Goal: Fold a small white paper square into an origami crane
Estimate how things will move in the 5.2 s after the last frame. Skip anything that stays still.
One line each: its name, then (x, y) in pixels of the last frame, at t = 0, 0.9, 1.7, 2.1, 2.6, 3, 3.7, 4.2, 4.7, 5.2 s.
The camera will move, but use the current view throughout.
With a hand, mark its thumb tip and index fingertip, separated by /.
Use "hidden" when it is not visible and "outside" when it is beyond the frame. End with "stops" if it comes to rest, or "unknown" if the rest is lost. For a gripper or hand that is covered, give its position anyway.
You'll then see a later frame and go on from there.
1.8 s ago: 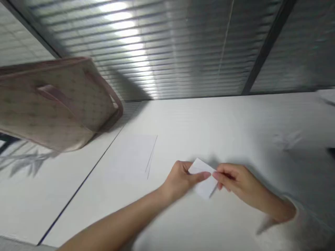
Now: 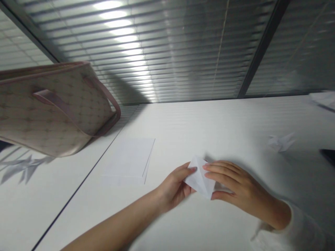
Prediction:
folded white origami paper: (202, 178) (202, 179) (214, 186) (204, 163) (209, 164) (208, 166) (209, 170) (207, 169) (214, 172) (201, 162)
left hand: (198, 169)/(205, 165) (200, 174)/(207, 167) (218, 202)/(212, 160) (207, 177)/(194, 153) (212, 186)/(195, 155) (199, 169)/(196, 155) (205, 176)/(199, 158) (206, 176)/(197, 155) (214, 186)/(199, 153) (200, 167)/(188, 148)
right hand: (212, 193)/(206, 178) (219, 188)/(207, 182) (222, 186)/(211, 175) (215, 178)/(213, 177) (208, 177)/(202, 172) (209, 174)/(205, 171) (209, 172)/(206, 172) (209, 177)/(206, 178) (207, 178)/(206, 178) (204, 183)/(206, 177)

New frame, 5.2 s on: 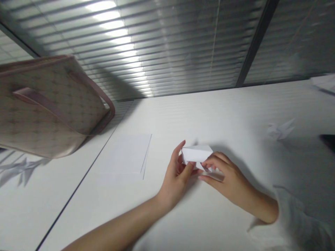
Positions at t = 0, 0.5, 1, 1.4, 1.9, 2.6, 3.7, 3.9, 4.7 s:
folded white origami paper: (198, 155) (196, 155) (194, 152) (193, 152) (188, 155) (194, 160) (210, 178) (212, 180) (212, 182)
left hand: (197, 160)/(185, 142) (194, 159)/(182, 141) (194, 161)/(179, 139) (192, 160)/(178, 139) (198, 161)/(177, 140) (201, 167)/(183, 142) (211, 181)/(205, 157) (212, 175)/(213, 170) (202, 175)/(206, 158)
right hand: (202, 176)/(204, 170) (201, 166)/(208, 168) (203, 162)/(207, 164) (204, 162)/(213, 162) (206, 169)/(204, 168) (205, 170)/(209, 179) (207, 179)/(200, 171) (209, 173)/(204, 171) (211, 179)/(202, 179)

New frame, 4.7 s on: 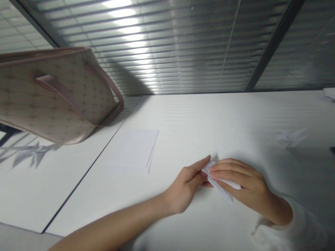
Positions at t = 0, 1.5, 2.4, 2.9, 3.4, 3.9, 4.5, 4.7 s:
folded white origami paper: (218, 181) (211, 167) (206, 163) (209, 163) (208, 162) (207, 163) (208, 161) (206, 159)
left hand: (208, 174)/(213, 158) (205, 168)/(207, 155) (200, 161)/(203, 152) (201, 158)/(204, 151) (201, 159)/(203, 151) (199, 160)/(201, 151) (201, 159)/(201, 152) (205, 160)/(199, 150)
right hand: (217, 178)/(209, 177) (216, 184)/(203, 181) (217, 178)/(209, 175) (219, 175)/(212, 173) (219, 176)/(210, 173) (216, 184)/(207, 184) (221, 190)/(206, 184) (217, 187)/(206, 181)

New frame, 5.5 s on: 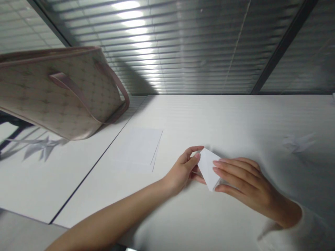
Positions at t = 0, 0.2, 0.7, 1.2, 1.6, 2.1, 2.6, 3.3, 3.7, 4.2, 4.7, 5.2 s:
folded white origami paper: (209, 168) (215, 171) (231, 175) (230, 186) (227, 188) (227, 192) (225, 197) (216, 175) (213, 177) (212, 184) (214, 188) (213, 192)
left hand: (203, 155)/(205, 149) (205, 155)/(207, 148) (220, 174)/(210, 172) (219, 175)/(217, 186) (223, 181)/(230, 176) (221, 178)/(235, 192) (220, 177)/(228, 198) (210, 170)/(210, 175) (204, 162)/(215, 168) (201, 162)/(204, 181) (203, 163)/(207, 174) (209, 165)/(213, 182)
right hand: (221, 186)/(215, 174) (225, 183)/(222, 161) (236, 166)/(228, 164) (241, 171)/(227, 171) (236, 177)/(225, 176) (238, 185)/(225, 181) (234, 183)/(223, 177) (224, 175)/(216, 161) (220, 173)/(211, 162) (218, 179)/(205, 167) (220, 179)/(204, 167) (213, 174)/(210, 167)

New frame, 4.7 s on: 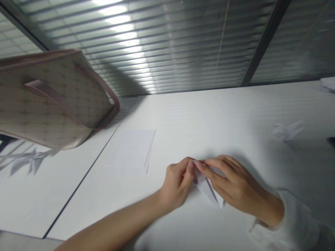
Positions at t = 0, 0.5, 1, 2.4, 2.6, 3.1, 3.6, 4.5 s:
folded white origami paper: (207, 185) (207, 190) (211, 189) (207, 194) (211, 193) (212, 191) (206, 186) (202, 189)
left hand: (195, 162)/(200, 172) (200, 163)/(207, 179) (202, 161)/(208, 174) (198, 158)/(197, 170) (207, 166)/(200, 175) (210, 166)/(198, 175) (206, 162)/(200, 171) (210, 169)/(206, 171)
right hand: (213, 176)/(196, 166) (206, 171)/(202, 164) (206, 168)/(208, 163) (206, 175)/(208, 180) (207, 169)/(213, 177) (209, 169)/(217, 176) (208, 171)/(211, 176) (216, 184)/(207, 184)

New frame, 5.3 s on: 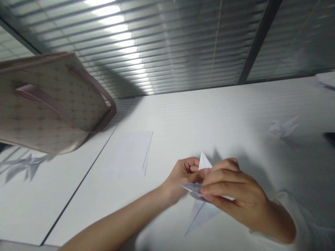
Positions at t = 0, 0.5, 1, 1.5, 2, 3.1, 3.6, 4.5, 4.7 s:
folded white origami paper: (200, 194) (221, 152) (218, 150) (217, 152) (213, 162) (215, 177) (202, 158) (205, 177) (201, 175)
left hand: (212, 173)/(205, 176) (201, 173)/(199, 164) (204, 168)/(200, 170) (206, 181)/(200, 167) (202, 175)/(204, 173) (203, 173)/(204, 175) (191, 159)/(193, 153) (204, 168)/(207, 175) (202, 165)/(202, 172)
right hand: (205, 195)/(201, 199) (221, 172)/(210, 167) (217, 170)/(209, 163) (220, 172)/(210, 166) (214, 173)/(207, 171) (211, 172)/(207, 171) (211, 164)/(211, 163) (215, 161)/(210, 157) (215, 165)/(214, 164)

